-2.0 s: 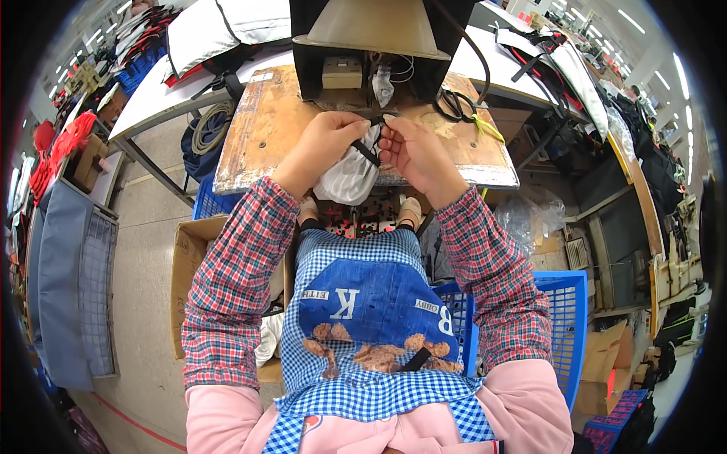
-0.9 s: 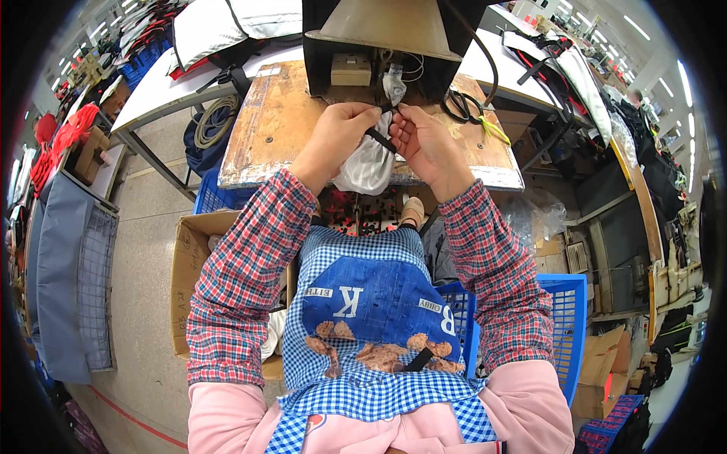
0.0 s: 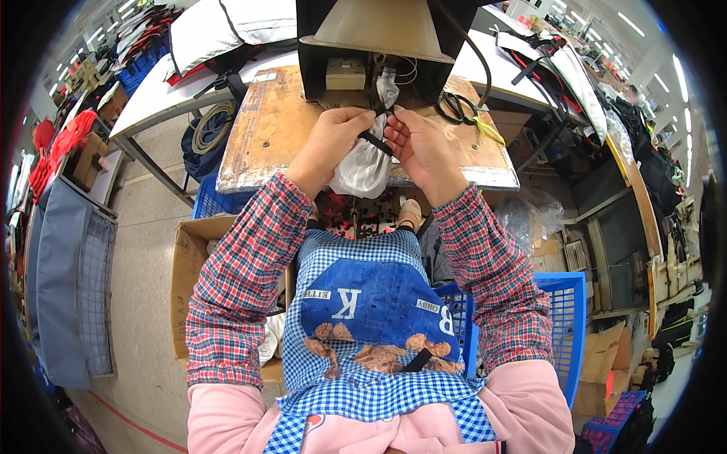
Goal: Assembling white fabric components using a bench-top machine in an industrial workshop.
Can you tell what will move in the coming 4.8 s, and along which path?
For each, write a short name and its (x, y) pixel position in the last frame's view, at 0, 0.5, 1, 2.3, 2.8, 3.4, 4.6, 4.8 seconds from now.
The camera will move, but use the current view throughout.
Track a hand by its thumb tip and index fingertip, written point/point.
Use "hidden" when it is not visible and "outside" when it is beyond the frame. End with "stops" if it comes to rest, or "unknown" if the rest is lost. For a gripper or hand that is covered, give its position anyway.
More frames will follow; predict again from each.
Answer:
white fabric pouch with black strap: (361, 168) (361, 168) (338, 190) (339, 166) (344, 160) (561, 324) hidden hidden
left hand: (371, 115)/(380, 121) (371, 114)/(379, 122) (350, 138)/(361, 140) (362, 117)/(368, 121) (367, 110)/(372, 115) (537, 354)/(572, 283) (272, 283)/(265, 286) (251, 268)/(244, 268)
right hand: (401, 108)/(395, 115) (401, 108)/(395, 115) (426, 132)/(419, 141) (393, 127)/(384, 129) (400, 117)/(391, 116) (394, 228)/(385, 230) (385, 248)/(377, 251) (372, 250)/(363, 255)

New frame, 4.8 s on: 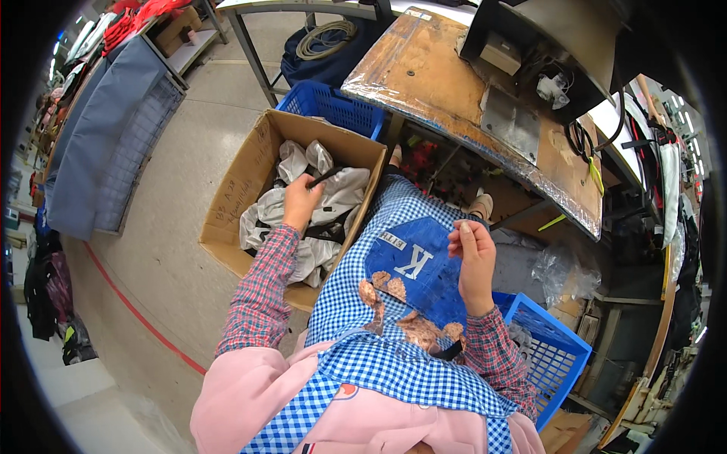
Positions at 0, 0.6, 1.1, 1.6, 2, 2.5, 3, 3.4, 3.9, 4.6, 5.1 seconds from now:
white fabric pouch with black strap: (338, 191) (396, 220) (411, 237) (410, 263) (399, 254) (418, 250) (441, 217) (456, 175) (484, 132) (493, 119) (494, 119)
left hand: (322, 185)/(314, 183) (387, 197)/(389, 193) (404, 209)/(410, 203) (421, 234)/(412, 209) (416, 241)/(425, 217) (439, 244)/(441, 222) (464, 196)/(463, 193) (481, 149)/(480, 152) (503, 108)/(504, 113) (508, 101)/(506, 108) (511, 102)/(509, 109)
right hand: (467, 225)/(456, 225) (427, 200)/(428, 190) (447, 208)/(438, 200) (427, 220)/(429, 214) (445, 229)/(441, 213) (472, 232)/(472, 221) (500, 200)/(501, 195) (515, 163)/(513, 155) (538, 127)/(532, 127) (547, 117)/(542, 115) (549, 117)/(543, 114)

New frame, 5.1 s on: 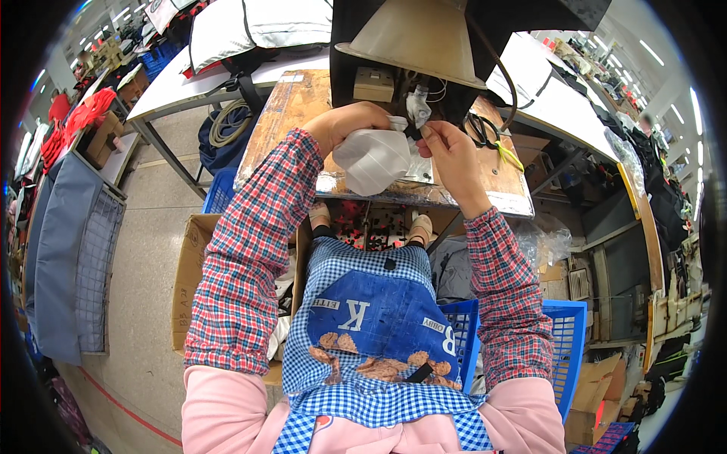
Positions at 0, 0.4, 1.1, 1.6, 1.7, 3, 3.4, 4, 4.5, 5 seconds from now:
white fabric pouch with black strap: (374, 159) (370, 160) (362, 168) (346, 237) (348, 243) (359, 220) (376, 186) (382, 174) stops
left hand: (384, 135)/(387, 142) (382, 139)/(386, 143) (380, 137)/(393, 133) (342, 219)/(346, 190) (357, 233)/(347, 188) (381, 186)/(381, 181) (394, 151)/(391, 150) (400, 135)/(397, 136) stops
right hand: (426, 131)/(421, 130) (426, 130)/(421, 130) (424, 135)/(415, 137) (382, 209)/(377, 216) (380, 209)/(374, 217) (407, 178)/(399, 181) (422, 145)/(415, 154) (425, 134)/(420, 138) stops

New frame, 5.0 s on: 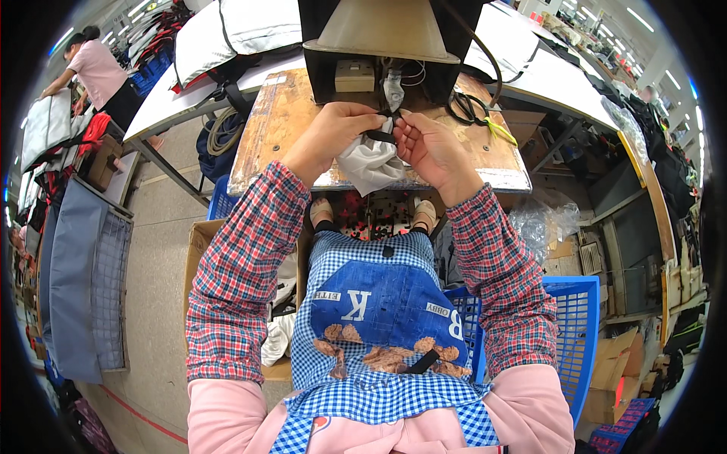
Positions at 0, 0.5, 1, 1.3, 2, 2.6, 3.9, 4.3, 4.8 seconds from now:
white fabric pouch with black strap: (370, 161) (371, 160) (371, 161) (371, 161) (365, 160) (368, 217) (392, 266) hidden hidden

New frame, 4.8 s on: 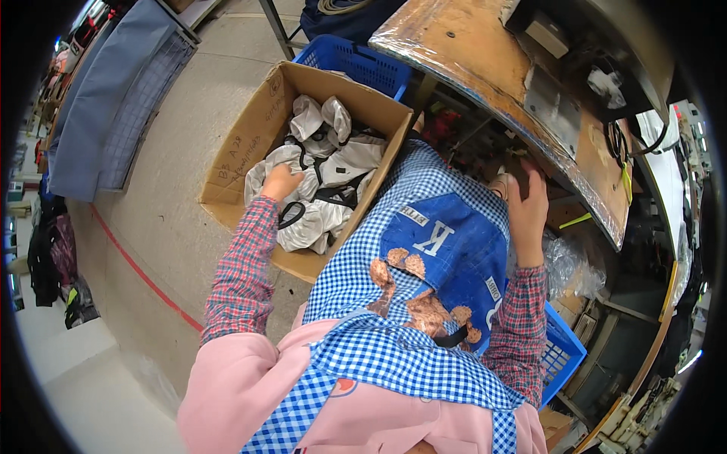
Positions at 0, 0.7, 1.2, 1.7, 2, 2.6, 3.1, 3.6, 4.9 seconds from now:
white fabric pouch with black strap: (284, 173) (389, 152) (451, 201) (455, 211) (436, 243) (437, 259) (483, 187) (498, 139) (532, 95)
left hand: (302, 176)/(289, 171) (390, 210)/(394, 185) (351, 288)/(351, 252) (338, 282)/(342, 255) (444, 229)/(453, 190) (470, 262)/(464, 227) (504, 176)/(512, 161) (537, 125)/(533, 124) (559, 75)/(552, 74)
right hand: (513, 177)/(524, 163) (432, 181)/(428, 170) (490, 201)/(483, 204) (491, 209)/(486, 212) (463, 227)/(464, 227) (488, 239)/(489, 217) (538, 184)/(542, 174) (578, 152)/(579, 139) (591, 103)/(585, 102)

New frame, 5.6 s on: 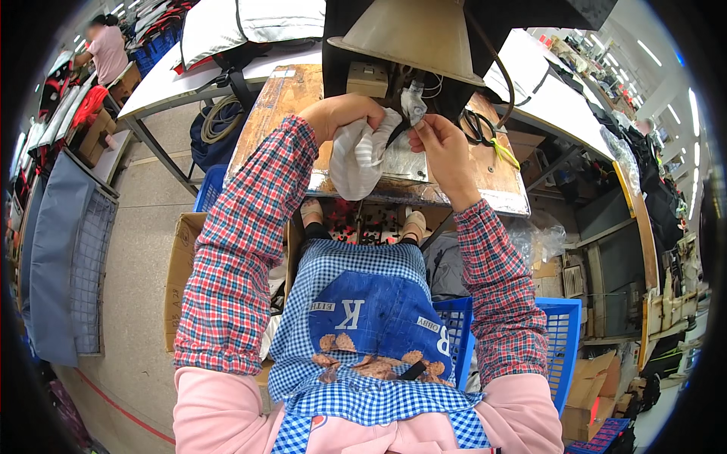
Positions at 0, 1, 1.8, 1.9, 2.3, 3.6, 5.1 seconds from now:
white fabric pouch with black strap: (361, 157) (319, 299) (319, 350) (318, 350) (319, 352) (322, 347) hidden
left hand: (374, 122)/(370, 129) (338, 279)/(355, 275) (338, 331)/(354, 324) (336, 333)/(354, 326) (337, 336)/(355, 329) (338, 333)/(355, 325) (376, 308)/(370, 272)
right hand: (419, 121)/(413, 124) (608, 446)/outside unknown

